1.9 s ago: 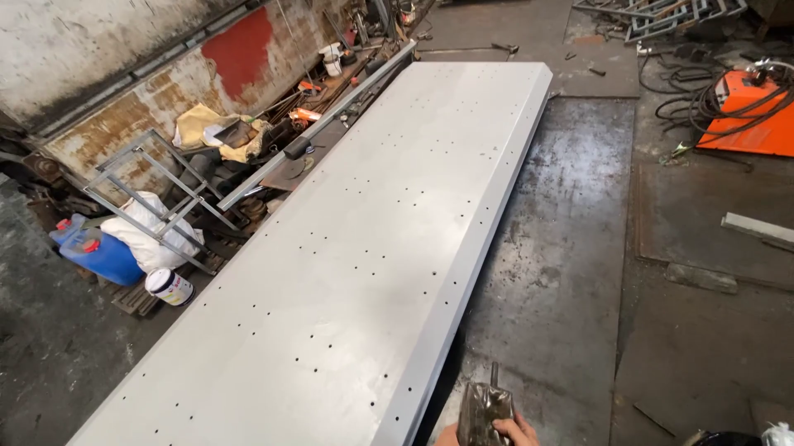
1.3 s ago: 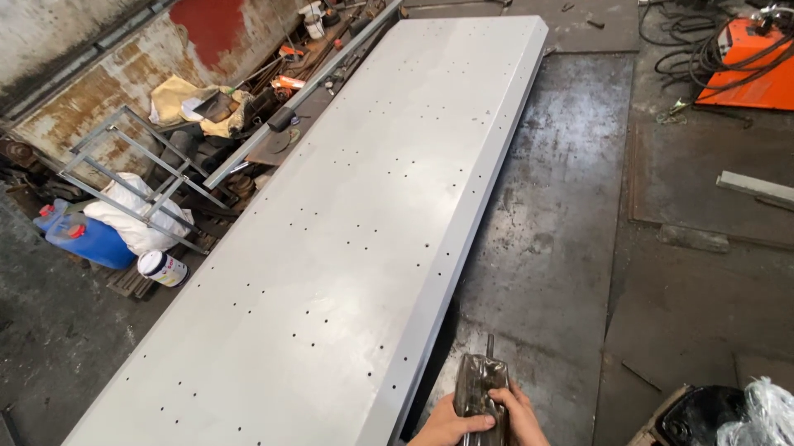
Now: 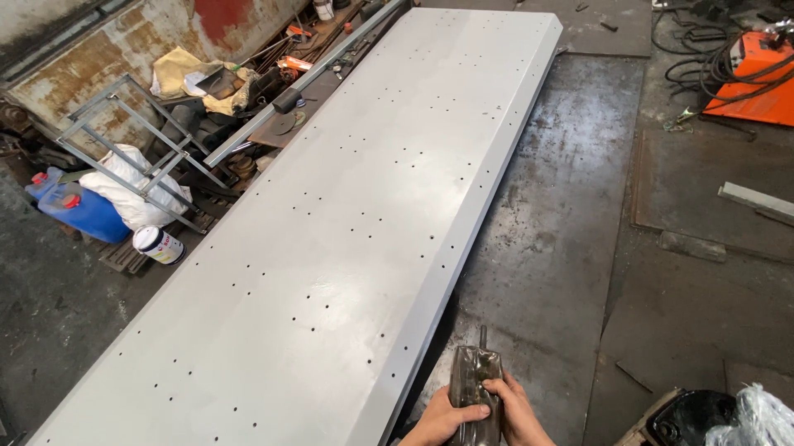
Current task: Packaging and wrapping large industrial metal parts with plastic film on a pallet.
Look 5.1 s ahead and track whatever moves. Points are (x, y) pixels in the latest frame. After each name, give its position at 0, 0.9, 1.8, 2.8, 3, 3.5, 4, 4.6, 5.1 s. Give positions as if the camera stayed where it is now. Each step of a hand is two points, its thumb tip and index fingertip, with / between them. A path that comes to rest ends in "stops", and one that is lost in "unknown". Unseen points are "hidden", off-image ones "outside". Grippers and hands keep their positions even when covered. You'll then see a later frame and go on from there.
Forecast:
right hand: (490, 382)/(484, 367) (491, 380)/(487, 364) (486, 383)/(481, 366) (487, 362)/(476, 361) stops

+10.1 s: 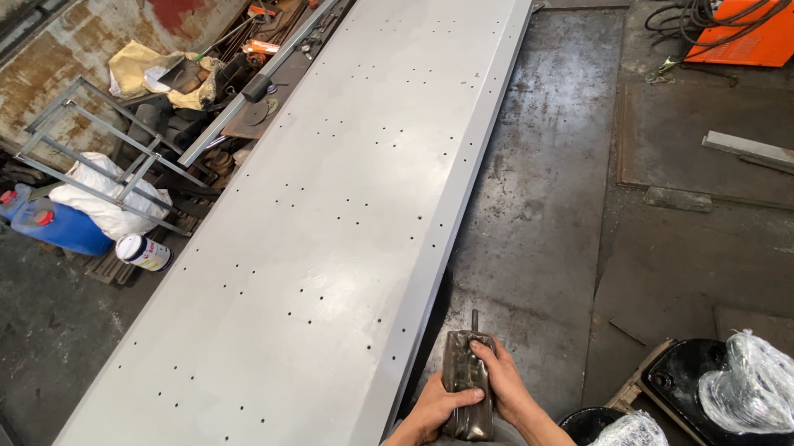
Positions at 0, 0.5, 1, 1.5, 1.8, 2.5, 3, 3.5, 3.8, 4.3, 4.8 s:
left hand: (479, 393)/(475, 378) (480, 383)/(479, 369) (482, 378)/(480, 368) (487, 376)/(486, 371) (484, 374)/(485, 370) (480, 377)/(480, 372) (476, 376)/(475, 372) (475, 375)/(475, 369) (475, 374)/(475, 371) (474, 376)/(474, 371) (477, 382)/(478, 375)

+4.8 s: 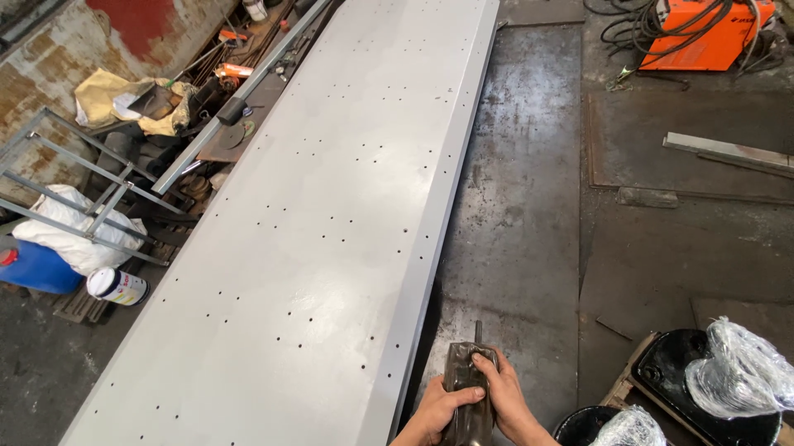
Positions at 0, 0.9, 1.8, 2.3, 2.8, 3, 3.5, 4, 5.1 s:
plastic-wrapped remote control with antenna: (470, 393) (481, 384) hidden hidden (468, 388) (459, 405) (449, 429) outside (447, 435)
right hand: (478, 355)/(471, 353) (494, 384)/(488, 369) unknown

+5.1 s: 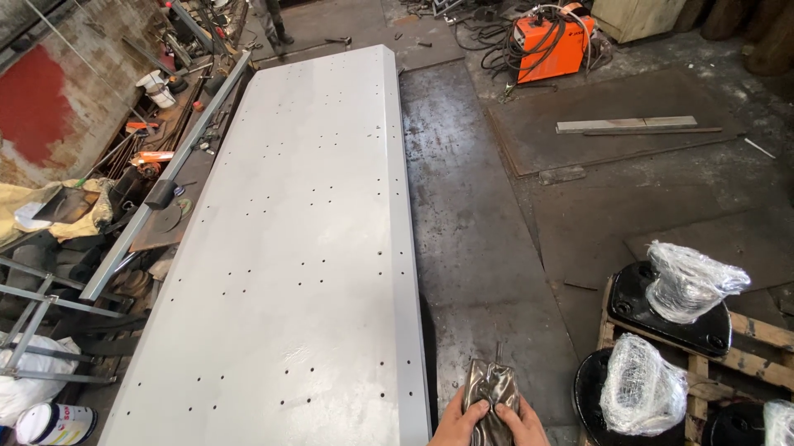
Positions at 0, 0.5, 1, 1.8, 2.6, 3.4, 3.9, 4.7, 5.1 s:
plastic-wrapped remote control with antenna: (490, 405) (495, 404) (494, 413) (493, 430) (492, 430) (493, 424) (497, 419) (497, 433) (498, 438)
left hand: (482, 401)/(482, 384) (487, 399)/(487, 380) (484, 404)/(483, 384) (485, 417)/(485, 397) (485, 417)/(487, 401) (485, 419)/(483, 399) (488, 419)/(489, 396) (490, 420)/(492, 401) (492, 421)/(494, 404)
right hand: (502, 401)/(501, 387) (507, 403)/(505, 382) (504, 404)/(502, 390) (503, 419)/(499, 401) (504, 420)/(500, 404) (504, 420)/(503, 402) (508, 421)/(509, 400) (510, 427)/(509, 408) (512, 428)/(510, 411)

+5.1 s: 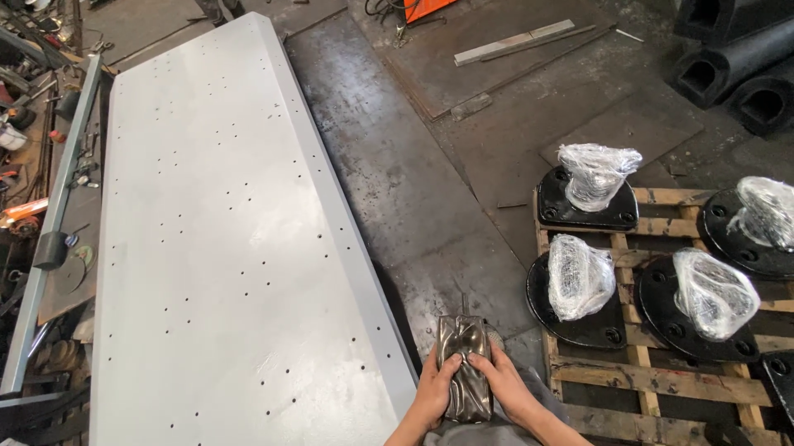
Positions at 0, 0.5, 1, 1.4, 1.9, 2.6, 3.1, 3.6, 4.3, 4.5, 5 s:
plastic-wrapped remote control with antenna: (465, 367) (469, 367) (466, 369) (462, 377) (464, 381) (471, 387) (485, 381) (524, 397) (546, 424) (549, 427) (563, 431)
left hand: (455, 355)/(455, 339) (458, 356)/(458, 339) (455, 358)/(453, 344) (453, 366)/(453, 350) (457, 370)/(457, 351) (463, 375)/(464, 358) (478, 371)/(475, 351) (520, 385)/(521, 365) (543, 413)/(538, 388) (547, 416)/(542, 394) (560, 420)/(545, 392)
right hand: (474, 354)/(471, 339) (477, 356)/(475, 340) (476, 356)/(474, 340) (472, 367)/(470, 346) (477, 371)/(475, 351) (484, 376)/(481, 358) (497, 372)/(491, 356) (538, 389)/(532, 365) (564, 418)/(555, 394) (569, 422)/(559, 398) (580, 426)/(570, 402)

